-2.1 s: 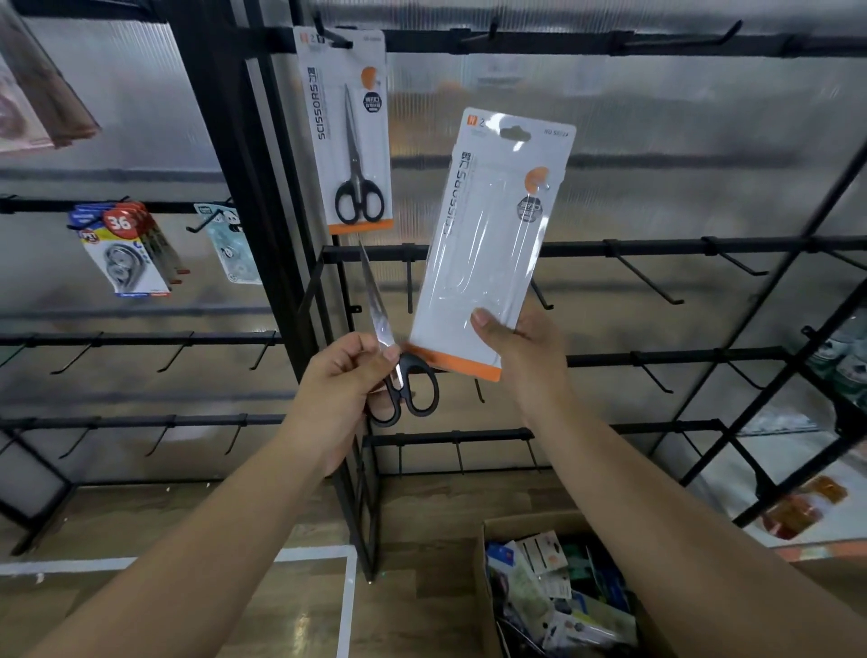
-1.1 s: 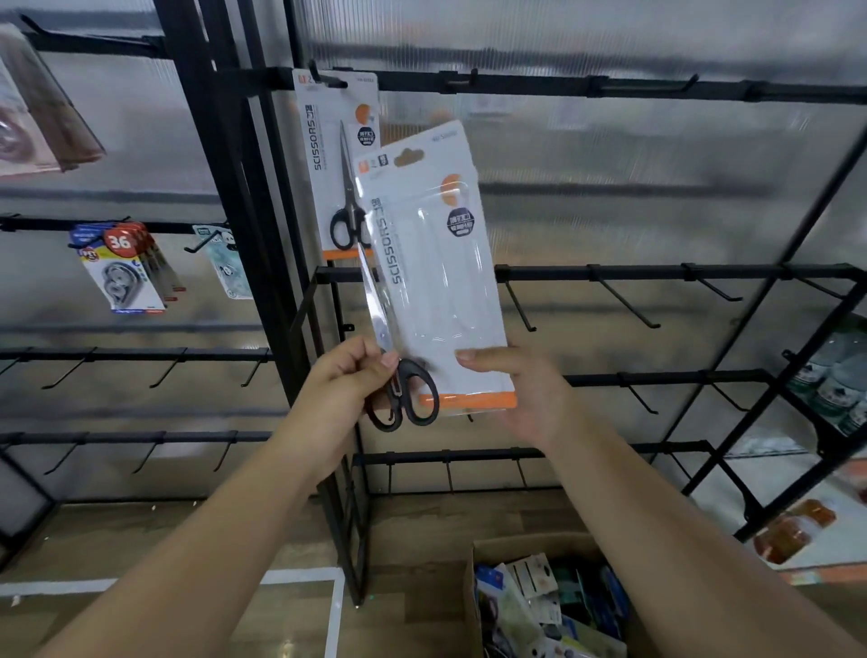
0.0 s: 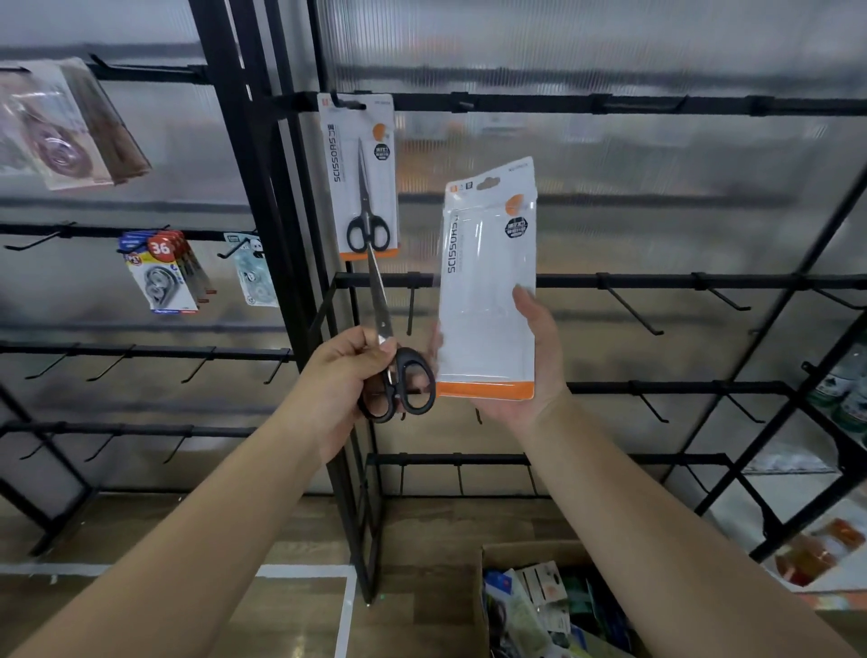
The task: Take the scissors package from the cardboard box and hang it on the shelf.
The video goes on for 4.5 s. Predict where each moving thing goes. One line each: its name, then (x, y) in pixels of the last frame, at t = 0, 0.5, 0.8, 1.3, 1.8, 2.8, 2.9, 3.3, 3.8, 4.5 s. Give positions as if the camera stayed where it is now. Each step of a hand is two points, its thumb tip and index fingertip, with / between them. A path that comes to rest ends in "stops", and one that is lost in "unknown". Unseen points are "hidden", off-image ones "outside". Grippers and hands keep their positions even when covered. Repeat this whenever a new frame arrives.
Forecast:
black-handled scissors: (387, 342) (391, 400) (375, 397) (382, 391) (417, 353) (429, 365) (423, 370) (405, 366) (415, 355) (421, 354)
white and orange scissors package: (488, 282) (504, 285) (504, 287) (501, 293) (462, 309) (437, 345) (430, 351) (410, 339) (422, 325) (427, 325)
left hand: (394, 344)/(393, 353) (391, 403)/(402, 408) (373, 398)/(387, 401) (383, 394)/(403, 395) (414, 349)/(433, 354) (406, 374)/(426, 360) (407, 382)/(422, 365) (374, 375)/(391, 357) (389, 364)/(375, 353) (364, 354)/(367, 343)
right hand: (496, 287)/(443, 280) (517, 286)/(452, 278) (513, 295)/(442, 289) (525, 310)/(454, 300) (489, 322)/(422, 313) (442, 361)/(420, 363) (428, 366)/(404, 360) (401, 370)/(385, 358) (412, 360)/(410, 347) (418, 356)/(419, 341)

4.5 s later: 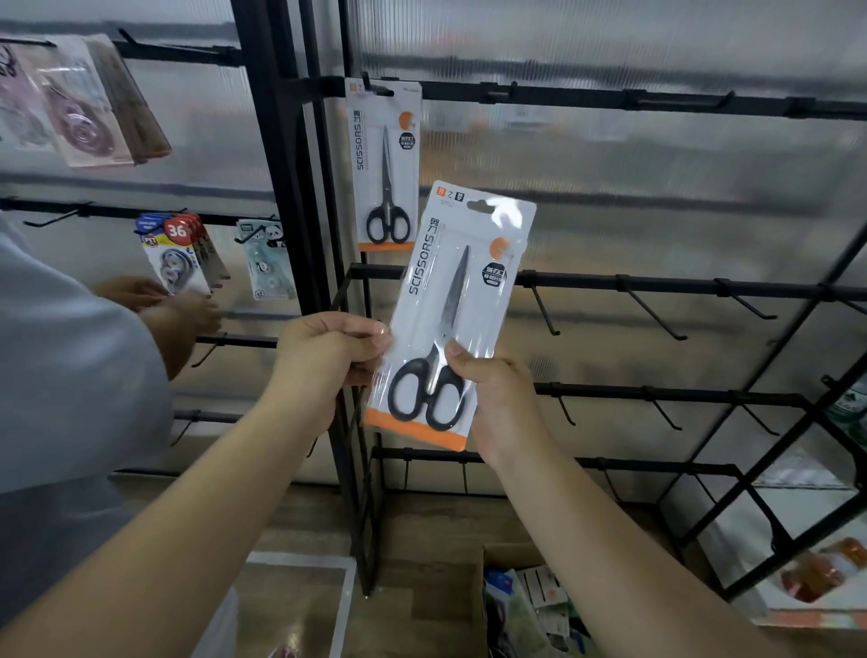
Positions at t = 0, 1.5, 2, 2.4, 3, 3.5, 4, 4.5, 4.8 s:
black-handled scissors: (442, 346) (474, 343) (490, 333) (493, 338) (458, 301) (388, 225) stops
white and orange scissors package: (450, 316) (483, 311) (497, 305) (498, 308) (457, 272) (383, 191) (382, 192) (385, 197) (388, 198)
left hand: (384, 343)/(388, 332) (436, 319)/(440, 322) (436, 371)/(432, 375) (435, 385)/(448, 402) (410, 326)/(425, 317) (353, 244)/(345, 266) (341, 247)/(346, 257) (331, 197)/(336, 157) (318, 117)/(346, 62)
right hand: (438, 348)/(439, 333) (466, 343)/(471, 330) (483, 336)/(492, 328) (476, 343)/(489, 326) (470, 302)/(473, 288) (400, 219)/(407, 196) (387, 224)/(416, 156) (397, 229)/(417, 166) (391, 219)/(416, 160)

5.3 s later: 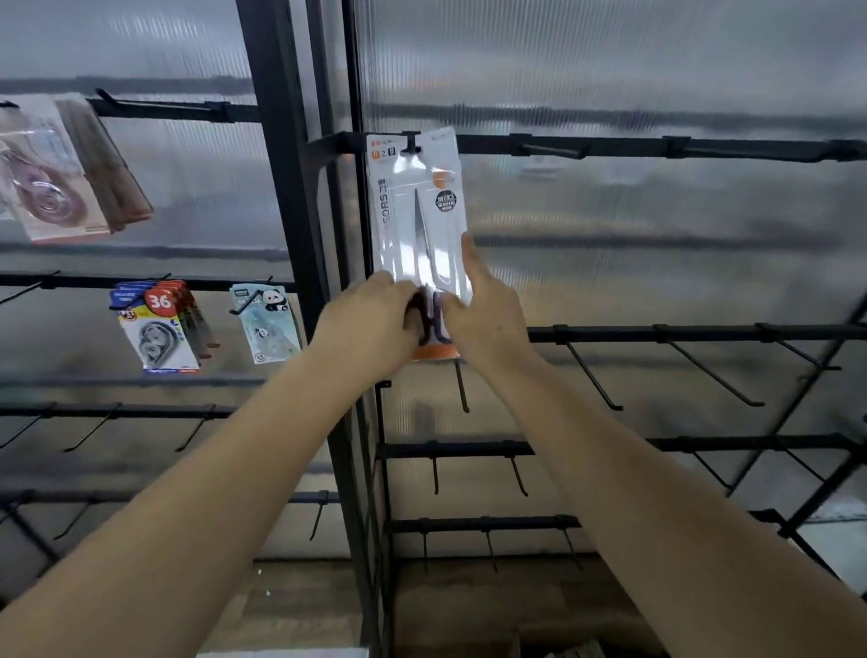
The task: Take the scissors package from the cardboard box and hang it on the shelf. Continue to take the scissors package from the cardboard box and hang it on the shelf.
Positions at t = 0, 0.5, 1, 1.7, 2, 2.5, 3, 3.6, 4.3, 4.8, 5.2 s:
black-handled scissors: (427, 275) (414, 262) stops
white and orange scissors package: hidden hidden hidden outside outside outside outside outside outside outside (822, 398)
green scissors package: hidden hidden outside outside outside outside outside outside outside (793, 479) (723, 463)
blue-topped pack of black scissors: hidden hidden hidden hidden hidden hidden hidden (697, 613) (843, 474) (752, 366) (696, 308)
blue-topped pack of red scissors: hidden hidden hidden hidden hidden hidden outside outside (735, 557) (756, 455) (756, 425)
green scissors package: hidden hidden hidden hidden hidden hidden hidden outside (710, 499) (716, 398) (701, 358)
left hand: (412, 310)/(416, 298) (487, 468)/(490, 449) (635, 654)/outside outside outside outside outside outside (696, 546)/(705, 544) (724, 455)/(725, 439) (740, 441)/(749, 405)
right hand: (442, 289)/(464, 225) (540, 466)/(531, 458) (742, 644)/outside outside outside outside outside (779, 645)/(786, 651) outside outside/(844, 397) (817, 366)/(761, 361)

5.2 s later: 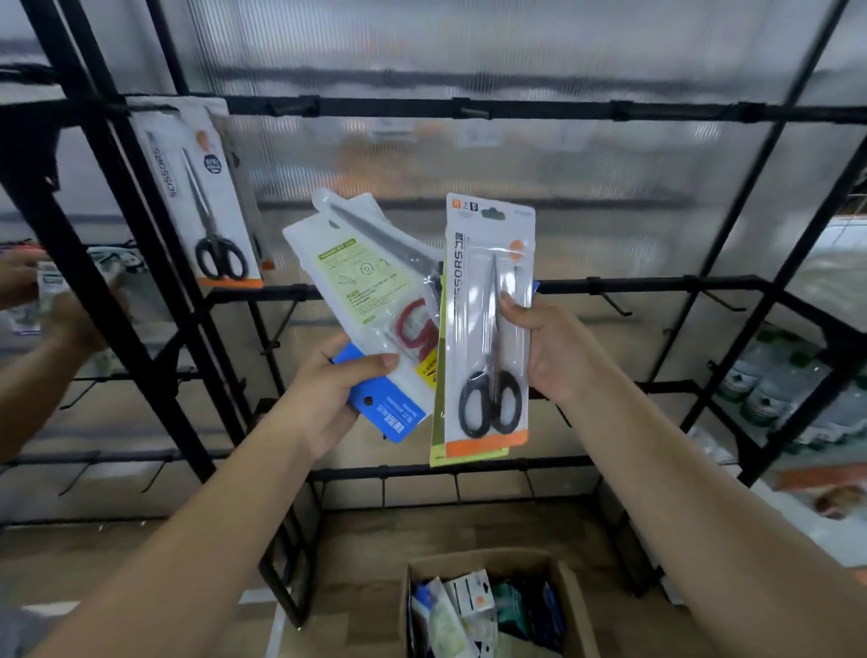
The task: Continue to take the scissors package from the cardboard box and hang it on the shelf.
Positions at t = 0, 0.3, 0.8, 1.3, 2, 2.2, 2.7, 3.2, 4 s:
white and orange scissors package: (488, 326) (484, 334) (467, 348) (480, 344) (385, 299) (319, 282) (164, 218) (169, 229) (180, 176)
green scissors package: (442, 387) (448, 384) (438, 395) (449, 362) (308, 345) (207, 335) (74, 313) (48, 306) (131, 324)
blue-topped pack of black scissors: (404, 254) (396, 262) (372, 290) (391, 325) (200, 321) (73, 319) outside outside outside
blue-topped pack of red scissors: (413, 346) (408, 349) (407, 395) (436, 415) (273, 399) (171, 398) (34, 388) outside (85, 387)
green scissors package: (363, 292) (360, 299) (369, 320) (399, 284) (217, 271) (93, 255) outside outside (14, 240)
left hand: (400, 359)/(406, 330) (379, 396)/(402, 329) (425, 341)/(426, 341) (469, 342)/(466, 340) (285, 311)/(286, 333) (175, 302)/(177, 342) (33, 282)/(44, 339) (5, 266)/(25, 327) (119, 301)/(89, 343)
right hand: (491, 300)/(473, 299) (480, 307)/(469, 295) (464, 317)/(460, 312) (485, 307)/(490, 308) (394, 271)/(407, 266) (325, 259)/(335, 236) (174, 196)/(152, 142) (165, 203)/(173, 137) (132, 317)/(144, 273)

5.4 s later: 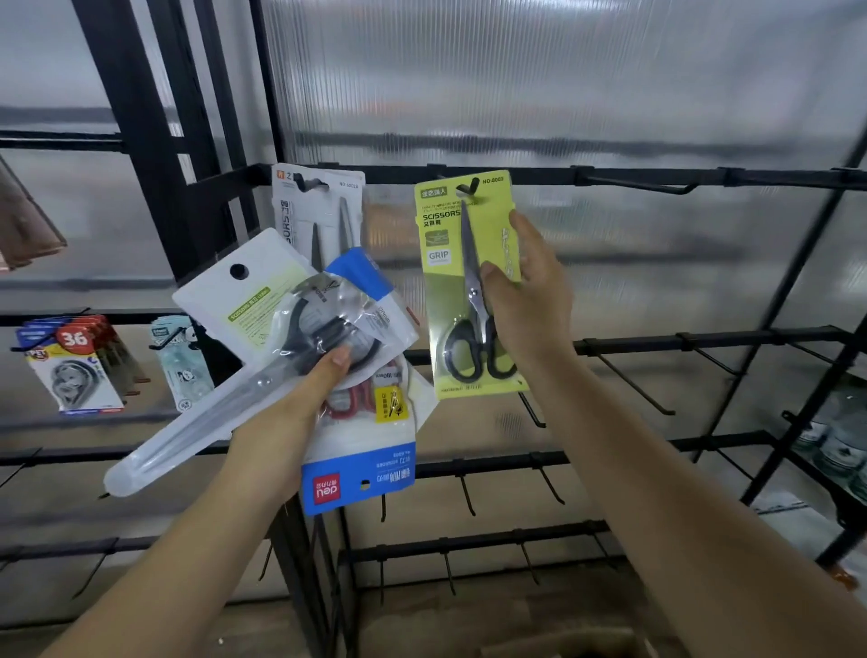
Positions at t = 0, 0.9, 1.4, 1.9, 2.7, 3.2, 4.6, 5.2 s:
green scissors package: (470, 284) (474, 214) stops
blue-topped pack of black scissors: (278, 366) (375, 387) (577, 295) (758, 288) (688, 263) (633, 241) (735, 230) (735, 230)
blue-topped pack of red scissors: (359, 414) (426, 429) (487, 410) (555, 393) (565, 367) (585, 335) (553, 347) (584, 395)
green scissors package: (264, 309) (334, 338) (425, 357) (494, 344) (504, 323) (527, 289) (479, 315) (509, 290)
left hand: (346, 340)/(354, 346) (423, 384)/(425, 371) (486, 402)/(462, 359) (556, 390)/(525, 348) (563, 362)/(535, 324) (586, 337)/(560, 297) (518, 341)/(501, 306) (560, 334)/(538, 297)
right hand: (490, 266)/(508, 209) (448, 343)/(442, 351) (631, 267)/(625, 249) (745, 206)/(749, 222) (660, 193)/(675, 214) (636, 214)/(649, 201) (573, 344)/(579, 357) (556, 332)/(552, 328)

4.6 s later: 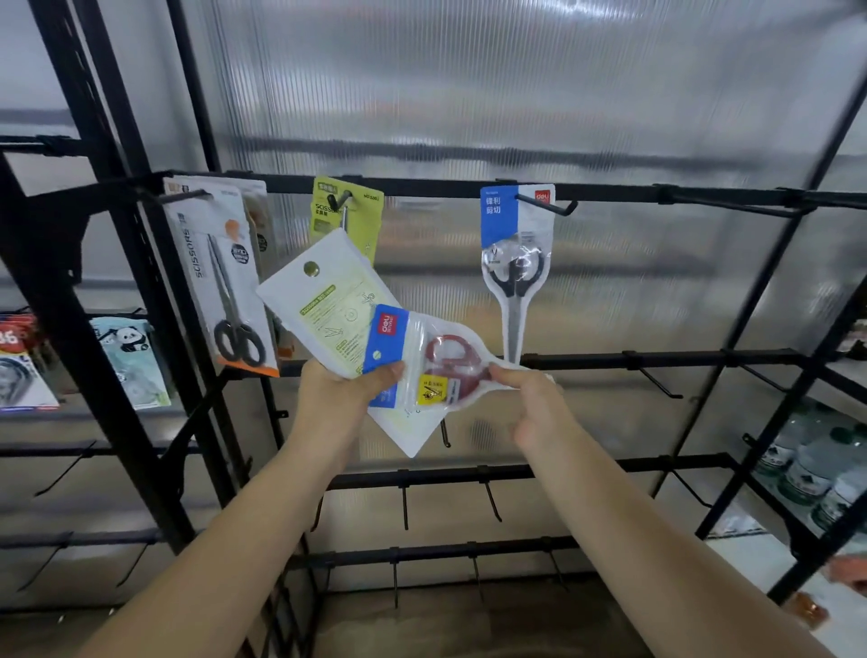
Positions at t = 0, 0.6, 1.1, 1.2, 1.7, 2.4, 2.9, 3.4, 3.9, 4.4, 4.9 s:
blue-topped pack of red scissors: (444, 366) (451, 419) (491, 408) (508, 396) (566, 294) (523, 275) (515, 267) stops
green scissors package: (352, 332) (378, 308) (374, 324) (377, 333) (404, 342) (412, 323) (416, 349) (430, 372) (396, 340) (349, 311) (356, 299)
left hand: (397, 360)/(373, 324) (429, 355)/(412, 317) (415, 337)/(408, 302) (410, 340)/(400, 306) (433, 352)/(421, 314) (437, 329)/(428, 295) (430, 345)/(427, 313) (451, 350)/(455, 332) (366, 357)/(382, 344) (323, 340)/(331, 332) (304, 335)/(314, 329)
right hand: (476, 363)/(495, 374) (434, 353)/(440, 347) (490, 325)/(491, 325) (514, 313)/(515, 313) (589, 210)/(600, 220) (532, 208)/(537, 221) (464, 322)/(458, 328) (422, 369)/(448, 314) (377, 341)/(426, 245) (337, 324)/(386, 217) (332, 295)/(382, 203)

